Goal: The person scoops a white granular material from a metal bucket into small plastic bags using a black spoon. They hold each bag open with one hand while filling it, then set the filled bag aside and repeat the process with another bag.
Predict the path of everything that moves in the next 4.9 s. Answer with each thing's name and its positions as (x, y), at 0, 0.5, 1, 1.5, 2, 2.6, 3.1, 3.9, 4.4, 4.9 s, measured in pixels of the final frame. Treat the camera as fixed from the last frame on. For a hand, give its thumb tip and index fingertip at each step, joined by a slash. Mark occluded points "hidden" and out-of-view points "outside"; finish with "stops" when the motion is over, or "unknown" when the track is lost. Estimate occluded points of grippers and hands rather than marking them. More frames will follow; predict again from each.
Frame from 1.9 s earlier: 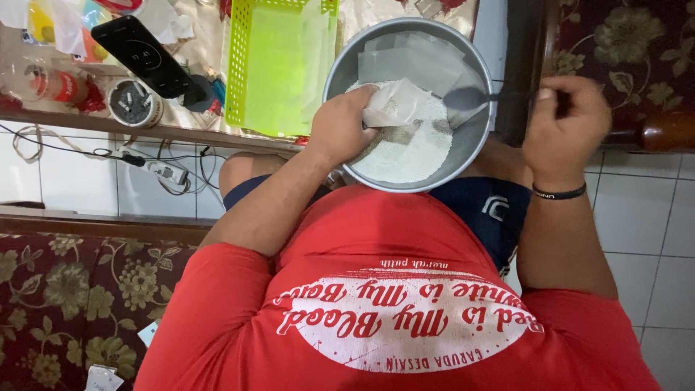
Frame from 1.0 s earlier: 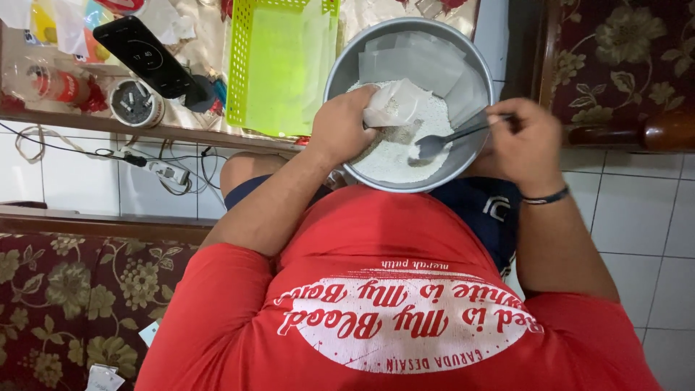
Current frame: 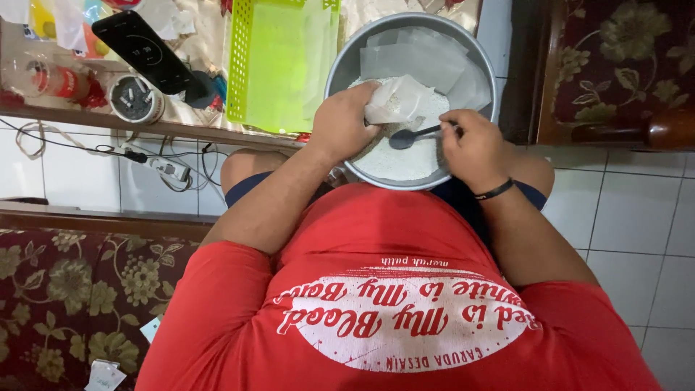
black spoon: (422, 133) (449, 130) (467, 85) (420, 133) (435, 138) (468, 89) (424, 145) (478, 111) (481, 88) (410, 150)
right hand: (446, 122)/(443, 117) (489, 115)/(482, 111) (520, 98)/(512, 94) (442, 125)/(439, 119) (468, 121)/(461, 115) (521, 101)/(517, 98) (442, 133)/(439, 128) (528, 94)/(525, 89) (540, 92)/(531, 90) (426, 136)/(422, 132)

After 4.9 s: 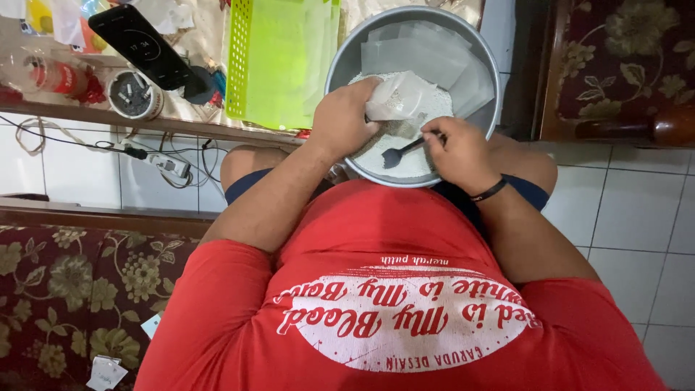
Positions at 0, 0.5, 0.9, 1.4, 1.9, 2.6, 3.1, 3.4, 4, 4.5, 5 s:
black spoon: (412, 147) (459, 129) (465, 88) (472, 113) (416, 145) (464, 88) (425, 132) (401, 144) (485, 108) (488, 84) (402, 144)
right hand: (428, 133)/(423, 128) (496, 111)/(492, 104) (504, 90)/(502, 87) (519, 102)/(516, 97) (439, 130)/(437, 124) (510, 96)/(506, 96) (451, 122)/(449, 114) (417, 133)/(414, 129) (535, 92)/(531, 89) (552, 86)/(548, 82) (419, 131)/(415, 126)

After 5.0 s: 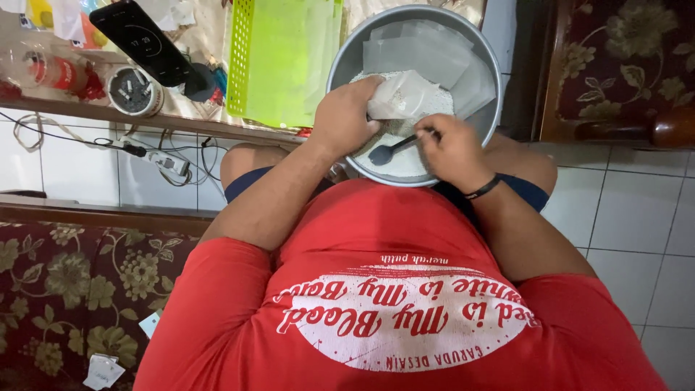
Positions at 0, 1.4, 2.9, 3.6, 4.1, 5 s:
black spoon: (403, 143) (438, 131) (461, 116) (450, 133) (464, 92) (413, 144)
right hand: (420, 130)/(417, 125) (462, 121)/(460, 116) (496, 106)/(494, 101) (482, 114)/(478, 107) (498, 100)/(493, 98) (432, 130)/(430, 126)

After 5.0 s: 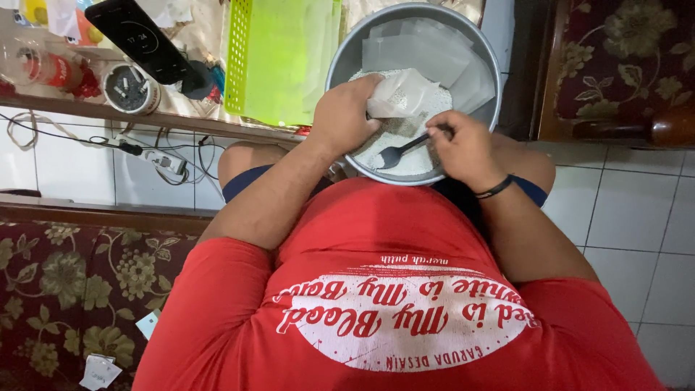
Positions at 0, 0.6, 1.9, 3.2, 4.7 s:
black spoon: (413, 143) (468, 90) (445, 132) (414, 142) (410, 144)
right hand: (432, 129)/(429, 125) (507, 84)/(506, 80) (480, 113)/(477, 109) (437, 128)/(434, 124) (435, 131)/(428, 126)

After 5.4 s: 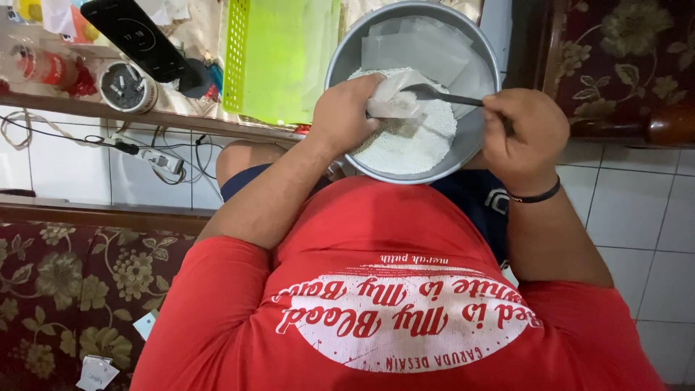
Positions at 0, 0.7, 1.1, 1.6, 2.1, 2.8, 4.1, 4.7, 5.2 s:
black spoon: (454, 99) (413, 149) (445, 135) (465, 84) (444, 103) (447, 102) (442, 111) stops
small translucent plastic bag: (394, 98) (397, 96) (397, 95) (396, 96) (377, 69) (365, 79) outside outside (264, 14)
left hand: (374, 119)/(385, 83) (373, 118)/(386, 84) (371, 118)/(383, 83) (374, 120)/(384, 80) (388, 103)/(371, 68) (377, 99)/(368, 78) outside outside (249, 2)/outside
right hand: (490, 108)/(486, 102) (430, 139)/(422, 139) (476, 117)/(473, 111) (520, 92)/(515, 94) (479, 104)/(475, 95) (478, 107)/(474, 98) (464, 110)/(459, 101) stops

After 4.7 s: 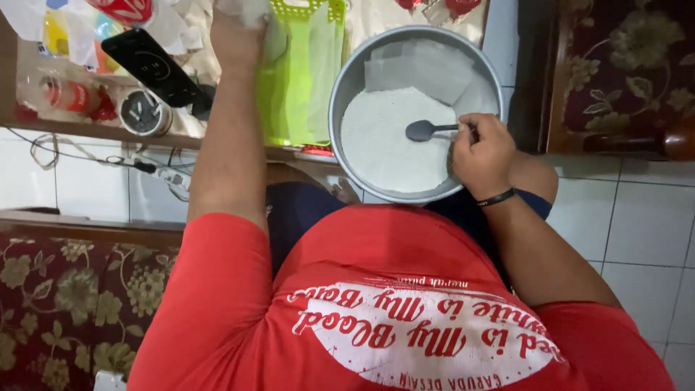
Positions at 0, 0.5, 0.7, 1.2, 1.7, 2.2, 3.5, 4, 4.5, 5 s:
black spoon: (441, 128) (442, 127) (444, 126) (444, 132) (444, 131) (446, 127) (472, 127) stops
small translucent plastic bag: (261, 22) (270, 42) stops
small translucent plastic bag: (323, 65) (323, 65) (323, 65) (323, 65) (323, 65) (282, 45) (418, 107) (429, 106) (420, 105) (399, 98)
left hand: (265, 16)/outside (257, 30)/(218, 8) (250, 31)/(206, 14) (333, 58)/(307, 47) (314, 59)/(310, 52) (272, 68)/(282, 54) (380, 144)/(396, 126) (393, 146)/(408, 134) (390, 144)/(404, 125) (388, 144)/(395, 124)
right hand: (467, 128)/(461, 121) (470, 127)/(465, 119) (471, 126)/(467, 118) (471, 127)/(466, 119) (472, 127)/(465, 119) (471, 124)/(472, 107) (413, 138)/(408, 132) (420, 122)/(404, 119) (424, 116)/(417, 120) (416, 124)/(417, 121)

